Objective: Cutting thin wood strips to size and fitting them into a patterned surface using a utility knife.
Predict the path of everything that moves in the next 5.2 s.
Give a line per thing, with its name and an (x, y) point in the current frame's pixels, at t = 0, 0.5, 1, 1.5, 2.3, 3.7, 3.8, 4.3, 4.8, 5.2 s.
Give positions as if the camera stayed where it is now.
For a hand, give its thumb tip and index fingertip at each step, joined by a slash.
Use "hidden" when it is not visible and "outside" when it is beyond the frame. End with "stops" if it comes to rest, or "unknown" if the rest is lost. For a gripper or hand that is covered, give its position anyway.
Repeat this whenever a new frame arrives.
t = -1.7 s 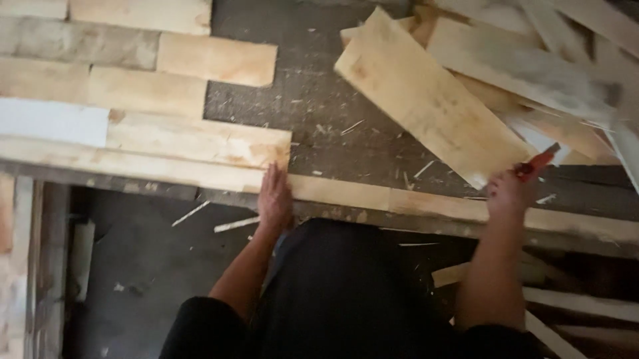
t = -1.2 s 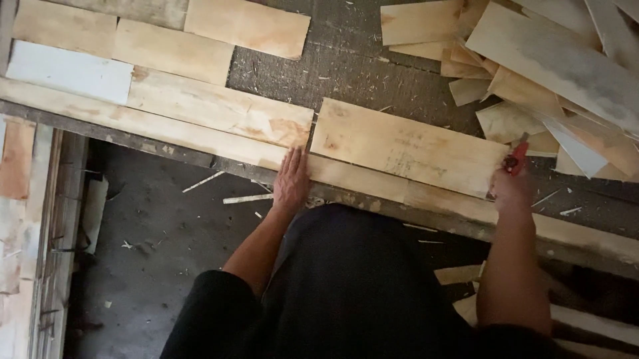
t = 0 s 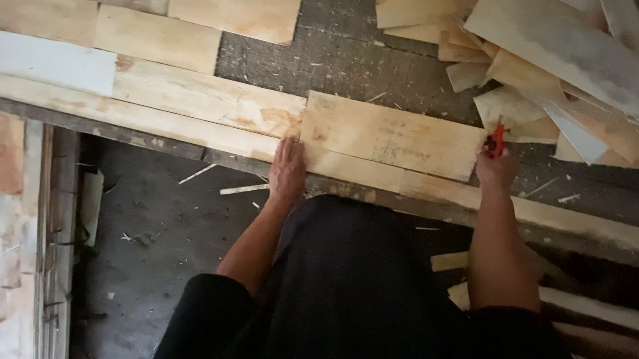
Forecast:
red utility knife: (496, 139) (496, 139) (500, 144) (503, 148) (513, 147) (378, 149) stops
wide veneer piece with dark marks: (390, 137) (388, 137) (392, 141) (402, 143) (400, 142) (389, 145) stops
thin wood strip: hidden hidden hidden hidden hidden hidden hidden (585, 125) (564, 111) (567, 112)
left hand: (301, 162)/(300, 143) (304, 163)/(300, 141) (302, 155)/(300, 137) (299, 149)/(309, 130) (298, 148)/(307, 131) (281, 161)/(281, 138) (296, 172)/(303, 150) (350, 186)/(355, 167) (369, 189)/(375, 170) (383, 186)/(388, 167)
right hand: (478, 149)/(489, 152) (476, 149)/(482, 152) (482, 150)/(489, 159) (482, 155)/(489, 158) (496, 148)/(511, 145) (362, 186)/(377, 174) (371, 191)/(387, 180) (522, 163)/(535, 153) (612, 126)/(600, 134) (612, 137)/(613, 144)

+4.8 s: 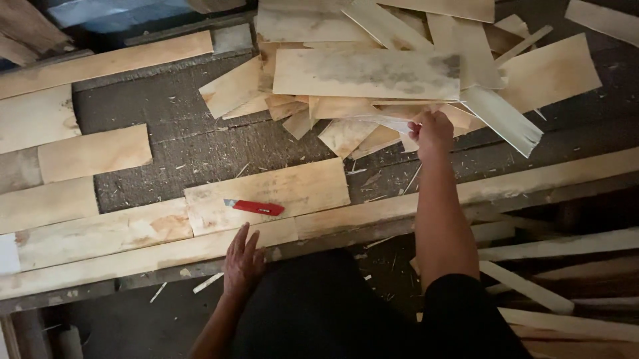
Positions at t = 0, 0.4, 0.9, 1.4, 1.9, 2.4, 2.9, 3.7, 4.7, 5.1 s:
red utility knife: (255, 207) (255, 207) (255, 207) (255, 207) (239, 211) (244, 209) (223, 212) (209, 192) stops
thin wood strip: (384, 113) (385, 114) (341, 144) (220, 212) (191, 198) (190, 198) (179, 209) (175, 198) (179, 193) (183, 194)
left hand: (261, 250)/(256, 232) (269, 244)/(262, 226) (267, 220)/(264, 203) (163, 223)/(169, 228) (160, 206)/(163, 209) (155, 204)/(159, 209) (165, 210)/(169, 213) (112, 226)/(114, 222) (105, 226)/(103, 212) (105, 227)/(104, 212)
right hand: (426, 108)/(422, 117) (428, 118)/(434, 122) (356, 175)/(357, 175) (290, 208)/(284, 200) (233, 227)/(230, 210) (240, 220)/(235, 205) (206, 220)/(207, 205) (195, 200)/(196, 186) stops

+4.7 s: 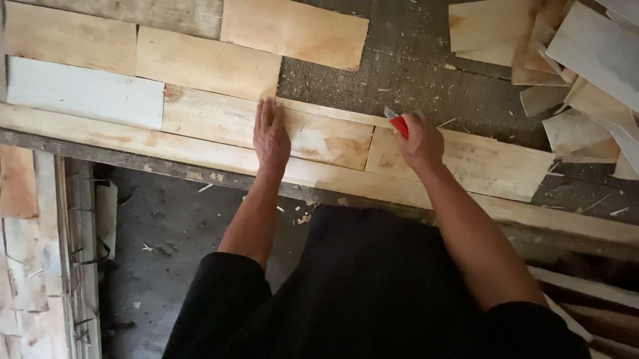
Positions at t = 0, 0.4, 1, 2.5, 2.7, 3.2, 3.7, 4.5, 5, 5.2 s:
red utility knife: (398, 125) (399, 126) (397, 125) (396, 125) (405, 125) (431, 161) (392, 164) (373, 150) stops
thin wood strip: (379, 121) (382, 122) (381, 122) (382, 121) (383, 122) (383, 128) (388, 134) (378, 134) stops
left hand: (277, 119)/(280, 102) (278, 120)/(281, 103) (279, 121)/(281, 104) (279, 120)/(283, 103) (278, 119)/(281, 102) (335, 136)/(333, 121) (359, 153)/(370, 133) stops
right hand: (396, 133)/(404, 118) (394, 133)/(403, 123) (396, 133)/(405, 121) (397, 134)/(404, 121) (401, 134)/(412, 119) (420, 167)/(432, 149) (384, 176)/(400, 151) (368, 164)/(383, 142) stops

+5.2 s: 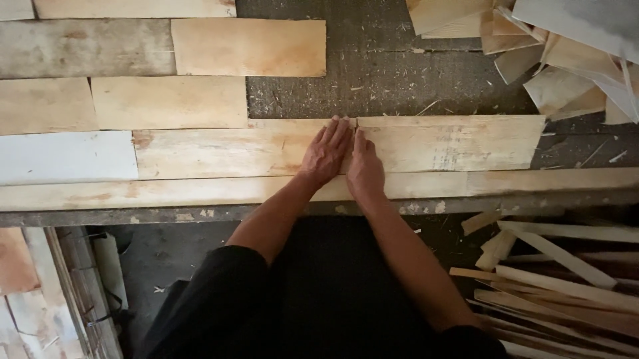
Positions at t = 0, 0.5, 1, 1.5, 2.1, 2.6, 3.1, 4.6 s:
thin wood strip: (357, 122) (352, 122) (353, 122) (352, 121) (350, 120) (348, 119) (345, 118) (349, 122)

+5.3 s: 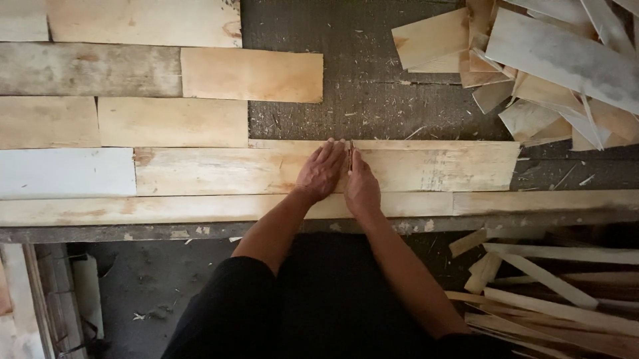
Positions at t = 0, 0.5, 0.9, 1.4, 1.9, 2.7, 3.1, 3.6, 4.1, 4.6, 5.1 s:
red utility knife: (350, 160) (347, 157) (355, 167) (390, 140) (429, 144) (484, 173) (472, 185) (467, 190) (466, 192) (469, 181) (463, 154)
thin wood strip: (348, 145) (346, 145) (298, 144) (296, 143) (294, 143) (288, 148) stops
short thin wood offcut: hidden hidden (404, 148) (430, 145) (472, 164) (504, 183) stops
long veneer piece with knot: (432, 39) (432, 39) (432, 39) (432, 39) (432, 39) (432, 39) (437, 45) (444, 49) (424, 54) (375, 68) (358, 81)
left hand: (339, 171)/(343, 149) (337, 170)/(344, 147) (336, 171)/(342, 149) (335, 169)/(342, 148) (335, 167)/(342, 148) (366, 120)/(364, 114) (402, 81)/(402, 44) (398, 90)/(396, 32) (324, 99)/(335, 45) (260, 130)/(264, 83) (263, 157)/(254, 117)
right hand: (350, 172)/(359, 147) (349, 178)/(354, 152) (354, 181)/(365, 158) (399, 151)/(400, 142) (440, 153)/(438, 150) (487, 184)/(491, 169) (474, 200)/(487, 179) (470, 203)/(482, 186) (469, 205)/(480, 189) (468, 196)/(473, 186) (461, 169)/(469, 159)

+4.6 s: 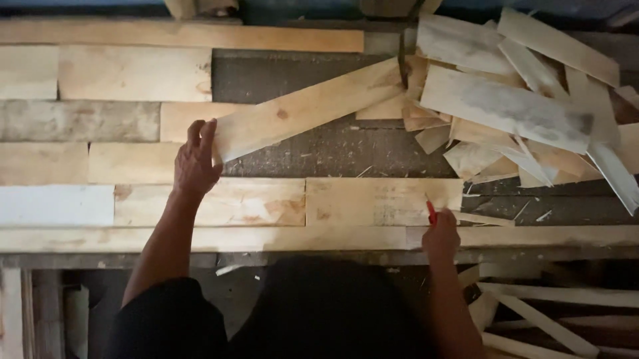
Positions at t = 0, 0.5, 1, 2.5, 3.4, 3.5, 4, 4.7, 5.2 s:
red utility knife: (431, 211) (415, 184) (359, 167) (413, 171) (412, 164) stops
long veneer piece with knot: (308, 109) (287, 118) (302, 160) (305, 156) stops
left hand: (215, 162)/(213, 123) (214, 185)/(200, 150) (251, 238)/(231, 209) (200, 168)/(198, 162) stops
right hand: (431, 226)/(436, 216) (414, 199)/(421, 189) (346, 174)/(345, 162) (394, 169)/(406, 165) (397, 165)/(407, 163) (398, 168)/(408, 163) stops

